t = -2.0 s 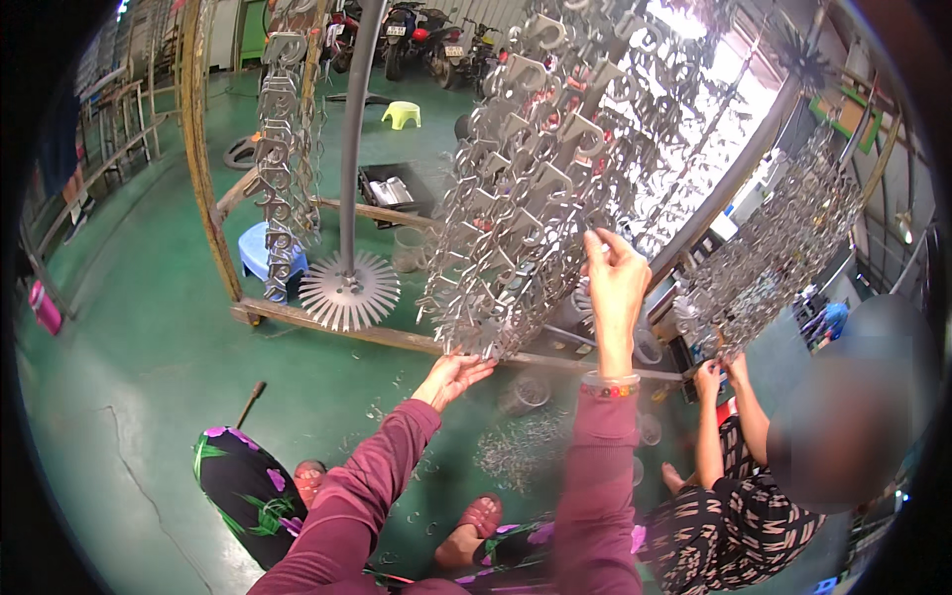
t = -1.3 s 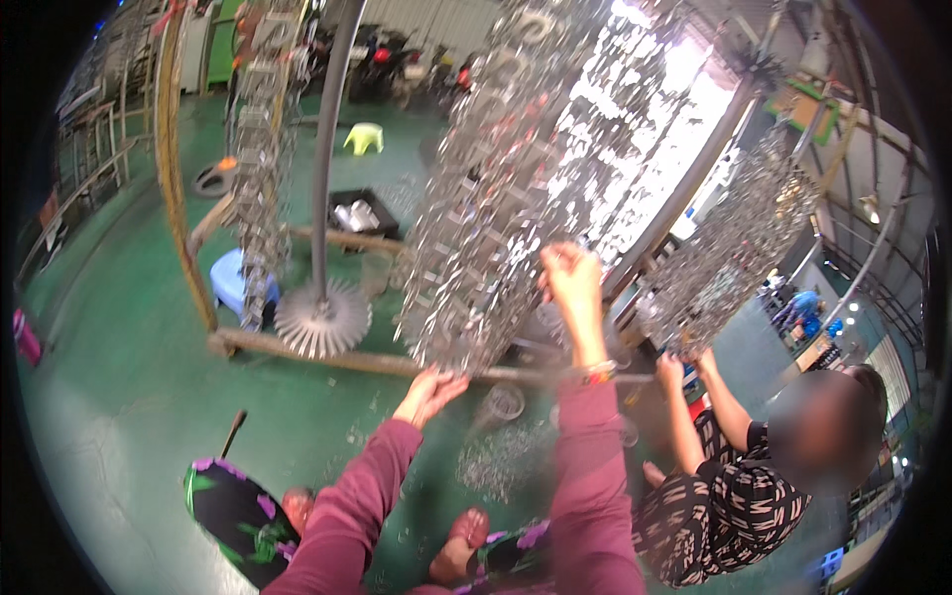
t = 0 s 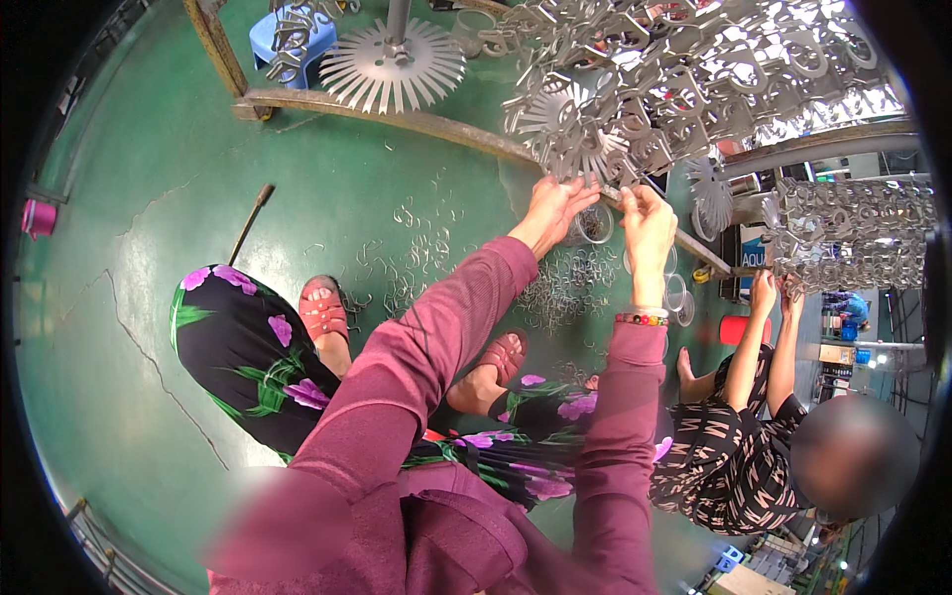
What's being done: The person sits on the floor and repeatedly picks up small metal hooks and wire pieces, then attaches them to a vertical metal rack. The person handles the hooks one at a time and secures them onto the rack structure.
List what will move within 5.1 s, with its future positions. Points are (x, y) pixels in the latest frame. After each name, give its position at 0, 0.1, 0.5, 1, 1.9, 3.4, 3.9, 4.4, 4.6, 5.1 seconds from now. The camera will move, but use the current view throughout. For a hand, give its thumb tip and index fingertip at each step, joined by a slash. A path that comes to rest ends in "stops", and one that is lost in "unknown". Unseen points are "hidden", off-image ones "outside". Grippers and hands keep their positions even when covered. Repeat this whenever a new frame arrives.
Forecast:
vertical rack hung with metal brackets: (692, 82) (678, 82) (656, 74) (591, 127) (590, 113) stops
flat metal bracket with hole: (626, 176) (630, 175) (637, 172) (632, 165) (627, 167) (627, 175) (632, 179) (622, 172) (618, 179) (602, 191)
small wire hook: hidden hidden hidden hidden hidden hidden (376, 260) (387, 211) (518, 223) (597, 200)
left hand: (579, 179)/(576, 165) (583, 180)/(575, 163) (591, 179)/(584, 163) (577, 182)/(573, 166) (387, 265)/(390, 258) (323, 255)/(321, 250) (368, 263)/(371, 258) (381, 219)/(380, 218) (510, 218)/(511, 218) (599, 195)/(601, 194)
right hand: (623, 190)/(626, 196) (627, 191)/(630, 197) (631, 187)/(633, 197) (624, 170)/(632, 174) (621, 181)/(630, 191) (622, 190)/(628, 206) (622, 190)/(627, 202) (609, 183)/(616, 195) (608, 190)/(615, 203) (611, 203)/(613, 213)

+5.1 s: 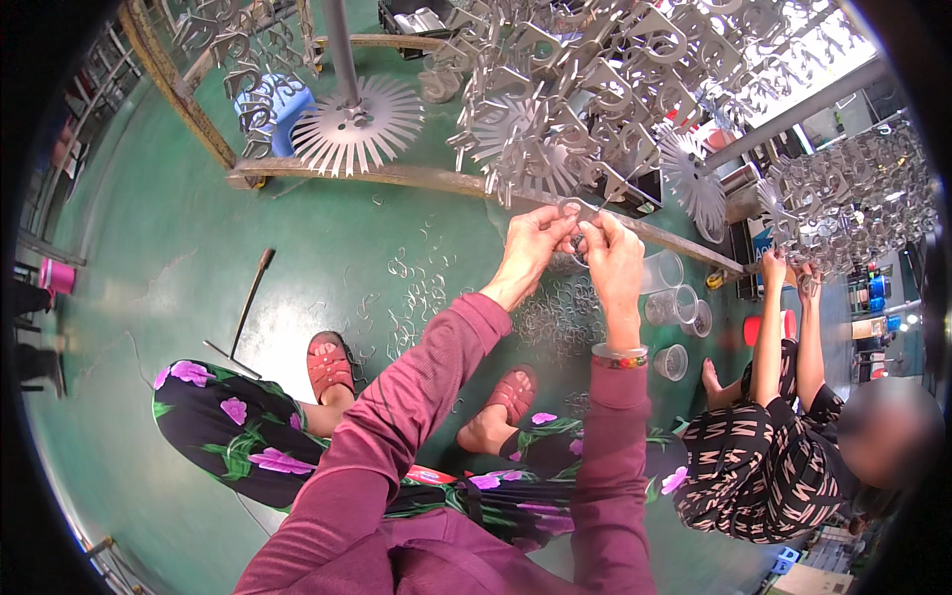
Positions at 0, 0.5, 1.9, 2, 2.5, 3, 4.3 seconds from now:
vertical rack hung with metal brackets: (602, 86) (602, 86) (609, 37) (615, 33) (625, 34) (632, 45) (609, 21)
flat metal bracket with hole: (577, 213) (589, 219) (560, 178) (561, 179) (566, 192) (572, 195) hidden
small wire hook: (574, 223) (585, 229) (535, 188) (540, 188) (553, 203) hidden hidden
left hand: (574, 218)/(578, 216) (586, 235)/(586, 237) (536, 177)/(537, 175) (542, 181)/(540, 178) (551, 193)/(550, 193) (549, 198)/(551, 197) (510, 295)/(513, 292)
right hand: (588, 223)/(593, 233) (598, 227)/(605, 230) (567, 182)/(574, 188) (565, 182)/(573, 189) (575, 190)/(581, 195) (578, 194)/(585, 199) (558, 180)/(559, 163)

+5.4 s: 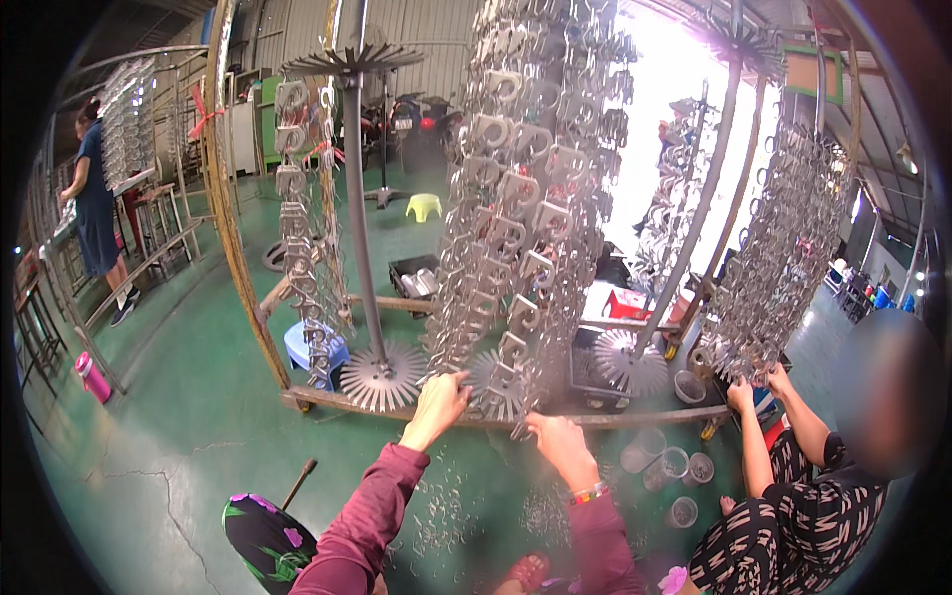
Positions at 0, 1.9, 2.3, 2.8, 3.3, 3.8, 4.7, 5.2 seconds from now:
vertical rack hung with metal brackets: (524, 193) (534, 301) stops
flat metal bracket with hole: (524, 427) (500, 418) (543, 405) (534, 423) (545, 412) (533, 393) (534, 391) (538, 385)
left hand: (467, 385)/(464, 366) (494, 212)/(475, 217) (536, 322)/(526, 319) (531, 431)/(543, 433) (542, 426)/(551, 427) (508, 466)/(510, 460) (505, 416)/(513, 417) (500, 414)/(503, 406)
right hand: (532, 428)/(531, 424) (518, 427)/(509, 425) (551, 412)/(545, 404) (556, 419)/(544, 410) (549, 416)/(559, 415) (534, 400)/(543, 401) (537, 393)/(542, 393) (538, 391)/(543, 395)

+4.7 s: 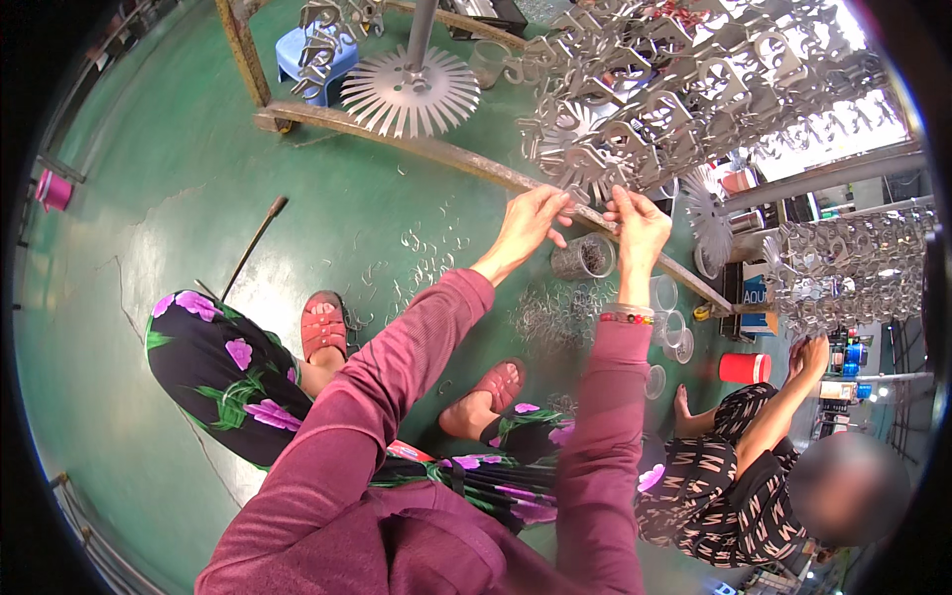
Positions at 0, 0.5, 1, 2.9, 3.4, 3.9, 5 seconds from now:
flat metal bracket with hole: (611, 181) (620, 178) (623, 180) hidden (625, 191) (620, 186) (624, 238)
small wire hook: hidden hidden hidden hidden hidden (380, 278) (608, 249)
left hand: (567, 196)/(573, 200) (561, 190)/(566, 181) (411, 238)/(410, 233) (343, 250)/(345, 246) (350, 318)/(354, 311) (372, 298)/(378, 290) (599, 248)/(604, 249)

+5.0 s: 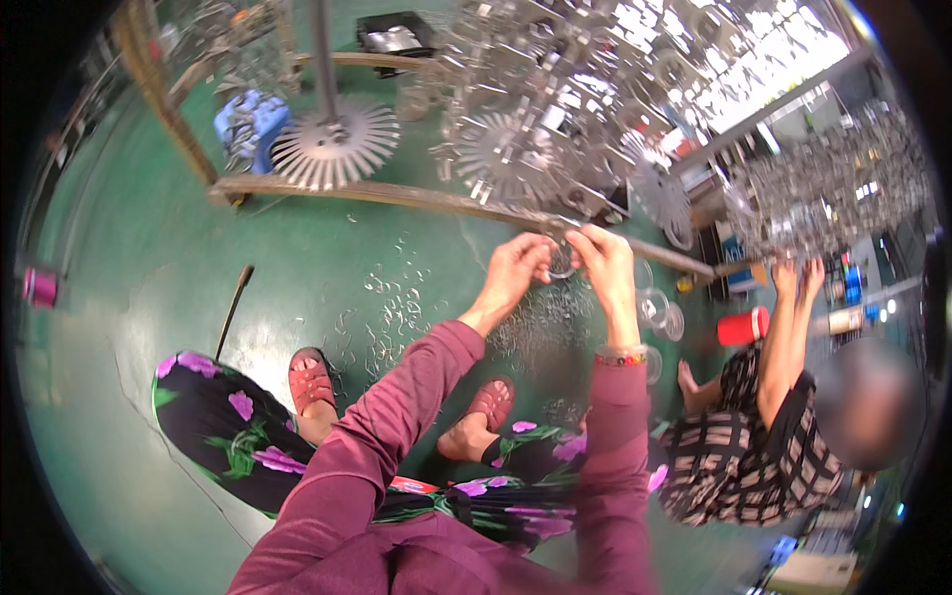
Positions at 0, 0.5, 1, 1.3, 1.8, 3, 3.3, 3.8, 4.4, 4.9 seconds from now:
vertical rack hung with metal brackets: (573, 89) (573, 89) (573, 89) (556, 59) (560, 46) (571, 21) (590, 29) stops
flat metal bracket with hole: (564, 228) (548, 228) (518, 211) (518, 196) (531, 200) (551, 214) (558, 212) (531, 206) (529, 209) (593, 255)
small wire hook: (552, 242) (545, 246) (498, 211) (496, 202) (499, 207) (520, 220) (495, 271) (529, 206) (520, 211) (471, 323)
left hand: (542, 244)/(548, 244) (538, 252)/(546, 250) (477, 208)/(486, 200) (473, 188)/(486, 191) (483, 190)/(498, 195) (510, 207)/(518, 207) (498, 264)/(499, 264) (526, 212)/(520, 197) (521, 205)/(518, 208) (462, 330)/(459, 328)
right hand: (562, 234)/(566, 240) (548, 243)/(560, 249) (538, 204)/(543, 206) (523, 193)/(530, 192) (539, 196)/(541, 189) (559, 210)/(564, 218) (557, 212)/(567, 215) (528, 223)/(536, 218) (541, 220)/(545, 218) (591, 272)/(591, 283)

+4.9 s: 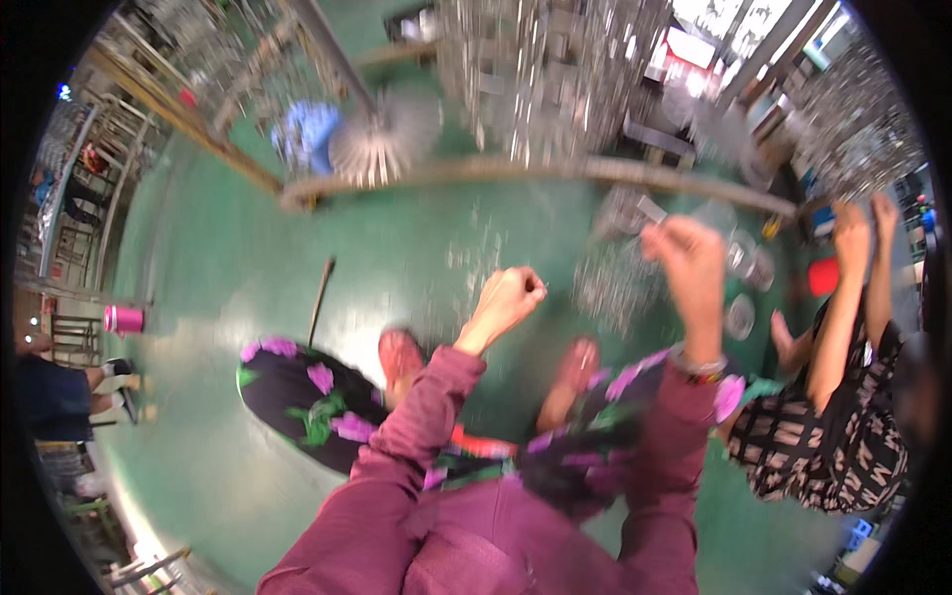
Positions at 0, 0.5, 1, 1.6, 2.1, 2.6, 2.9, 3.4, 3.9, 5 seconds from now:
flat metal bracket with hole: (649, 211) (550, 307) (595, 300) (621, 289) (601, 279) (533, 286) (528, 276) (571, 251) (604, 213) (627, 163)
small wire hook: hidden hidden hidden hidden (420, 334) (432, 303) (501, 256) (562, 233) (564, 222) (629, 197)
left hand: (534, 295)/(532, 293) (474, 391)/(467, 385) (436, 294)/(435, 290) (429, 293)/(430, 286) (416, 341)/(414, 337) (425, 314)/(424, 310) (490, 261)/(493, 249) (556, 251)/(551, 239) (558, 238)/(559, 233) (620, 205)/(620, 196)
right hand: (648, 229)/(650, 241) (559, 317)/(558, 317) (595, 312)/(593, 308) (621, 301)/(618, 295) (597, 292)/(595, 286) (536, 297)/(533, 300) (532, 287)/(530, 290) (561, 260)/(569, 264) (614, 207)/(613, 191) (637, 177)/(647, 167)

